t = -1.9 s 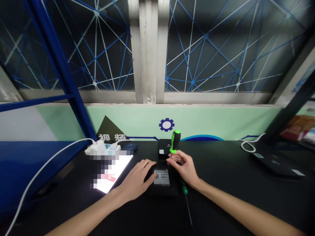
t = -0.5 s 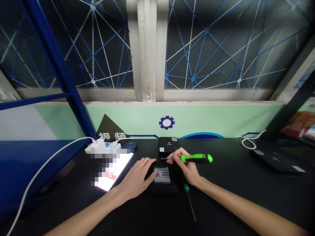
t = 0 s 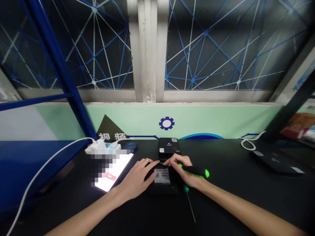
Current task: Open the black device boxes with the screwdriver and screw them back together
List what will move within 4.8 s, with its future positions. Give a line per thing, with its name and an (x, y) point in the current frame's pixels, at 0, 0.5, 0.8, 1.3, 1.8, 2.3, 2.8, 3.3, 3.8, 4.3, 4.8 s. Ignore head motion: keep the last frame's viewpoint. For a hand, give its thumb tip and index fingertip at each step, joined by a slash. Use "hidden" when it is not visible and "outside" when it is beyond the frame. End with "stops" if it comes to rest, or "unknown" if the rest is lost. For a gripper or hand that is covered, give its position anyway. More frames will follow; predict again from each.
black device box with large label: (162, 178) (163, 179) (162, 190) (159, 181) (160, 182) stops
bright green and black screwdriver: (182, 167) (187, 165) (188, 164) (192, 160) (179, 152) (172, 154) (174, 155) (173, 156) (173, 156) (170, 155) (173, 153)
left hand: (156, 172)/(161, 162) (157, 173)/(155, 163) (155, 174)/(156, 171) (150, 168)/(150, 166) (151, 169)/(150, 167) (153, 170)/(151, 168) stops
right hand: (171, 160)/(167, 166) (176, 155)/(177, 167) (176, 153)/(179, 165) (182, 149)/(183, 165) (167, 147)/(173, 162) (162, 158)/(170, 158) (168, 161)/(171, 164) (171, 160)/(166, 162) (167, 162)/(172, 164) (167, 163)/(166, 163) (170, 160)/(164, 163)

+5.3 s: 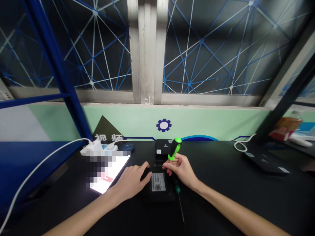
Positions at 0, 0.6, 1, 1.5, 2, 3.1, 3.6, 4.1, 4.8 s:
black device box with large label: (158, 184) (158, 184) (158, 184) (159, 184) (156, 196) (157, 186) stops
bright green and black screwdriver: (171, 157) (171, 154) (181, 167) (180, 168) (184, 161) (180, 155) (170, 159) (168, 159) (170, 161)
left hand: (151, 172)/(148, 170) (151, 172)/(148, 170) (151, 172)/(149, 168) (151, 172)/(155, 165) (153, 179)/(140, 180) (150, 172)/(145, 170) stops
right hand: (164, 164)/(168, 164) (168, 158)/(165, 159) (171, 161)/(170, 167) (170, 162)/(170, 174) (177, 152)/(176, 167) (167, 150)/(175, 168) (156, 156)/(167, 167) (164, 167)/(165, 169) (166, 167)/(166, 169)

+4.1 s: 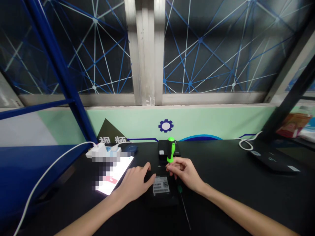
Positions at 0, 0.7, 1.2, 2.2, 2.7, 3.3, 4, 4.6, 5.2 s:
bright green and black screwdriver: (170, 160) (173, 162) (174, 161) (172, 164) (179, 156) (183, 168) (190, 162) (200, 156) (192, 166)
left hand: (154, 174)/(150, 171) (154, 173)/(150, 171) (154, 174)/(150, 172) (155, 173)/(151, 170) (155, 173)/(152, 171) (157, 172)/(158, 165) (158, 173)/(158, 163) (159, 178)/(154, 170) (156, 175)/(145, 177)
right hand: (167, 168)/(168, 170) (169, 168)/(169, 169) (169, 167)/(172, 168) (167, 169)/(173, 169) (175, 160)/(172, 161) (179, 159)/(174, 174) (186, 151)/(184, 168) (196, 140)/(197, 150) (181, 157)/(185, 157)

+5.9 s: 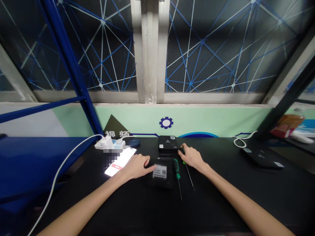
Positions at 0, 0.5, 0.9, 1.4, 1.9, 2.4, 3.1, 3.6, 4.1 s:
left hand: (156, 166)/(145, 167) (156, 169)/(146, 167) (157, 171)/(153, 160) (156, 169)/(155, 162) (156, 167)/(150, 164) (155, 162)/(152, 162) (157, 168)/(155, 161) (157, 165)/(155, 161) (161, 176)/(159, 160)
right hand: (179, 151)/(182, 149) (180, 147)/(183, 148) (178, 148)/(177, 151) (175, 153)/(175, 158) (174, 157)/(174, 160) (172, 159)/(172, 161) (179, 153)/(184, 157) (181, 153)/(187, 157) (173, 162)/(182, 167)

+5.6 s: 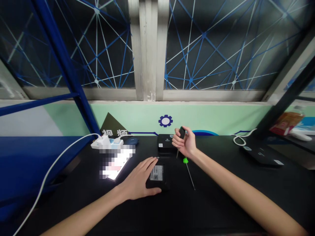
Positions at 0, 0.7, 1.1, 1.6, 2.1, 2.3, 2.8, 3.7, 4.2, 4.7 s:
dark green and black screwdriver: (180, 144) (168, 145) (166, 145) (167, 146) (167, 146) (166, 146) (168, 145) (169, 145) stops
right hand: (181, 126)/(181, 136) (171, 126)/(170, 139) (163, 128)/(163, 136) (164, 128)/(162, 131) (165, 126)/(162, 132) (165, 128)/(163, 134) (168, 126)/(166, 134) (170, 122)/(170, 130) (170, 121)/(171, 130) (168, 124)/(170, 131)

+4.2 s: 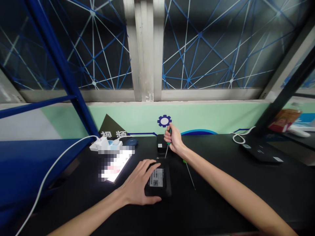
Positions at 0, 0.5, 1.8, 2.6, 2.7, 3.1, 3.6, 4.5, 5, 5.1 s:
dark green and black screwdriver: (168, 144) (169, 146) (170, 147) (170, 149) (170, 149) (171, 145) (180, 154) (177, 174) hidden hidden
left hand: (159, 200)/(162, 165) (160, 202)/(162, 165) (159, 198)/(161, 165) (159, 201)/(162, 165) (160, 201)/(162, 165) (161, 201)/(164, 166) (162, 198)/(162, 164) (161, 193)/(161, 164) (144, 162)/(141, 171) (144, 162)/(141, 171)
right hand: (169, 121)/(170, 129) (167, 124)/(169, 131) (171, 126)/(172, 132) (170, 126)/(171, 134) (170, 126)/(171, 135) (172, 123)/(173, 130) (170, 143)/(170, 146) (170, 155)/(171, 156) (160, 195)/(155, 167) (161, 198)/(154, 168)

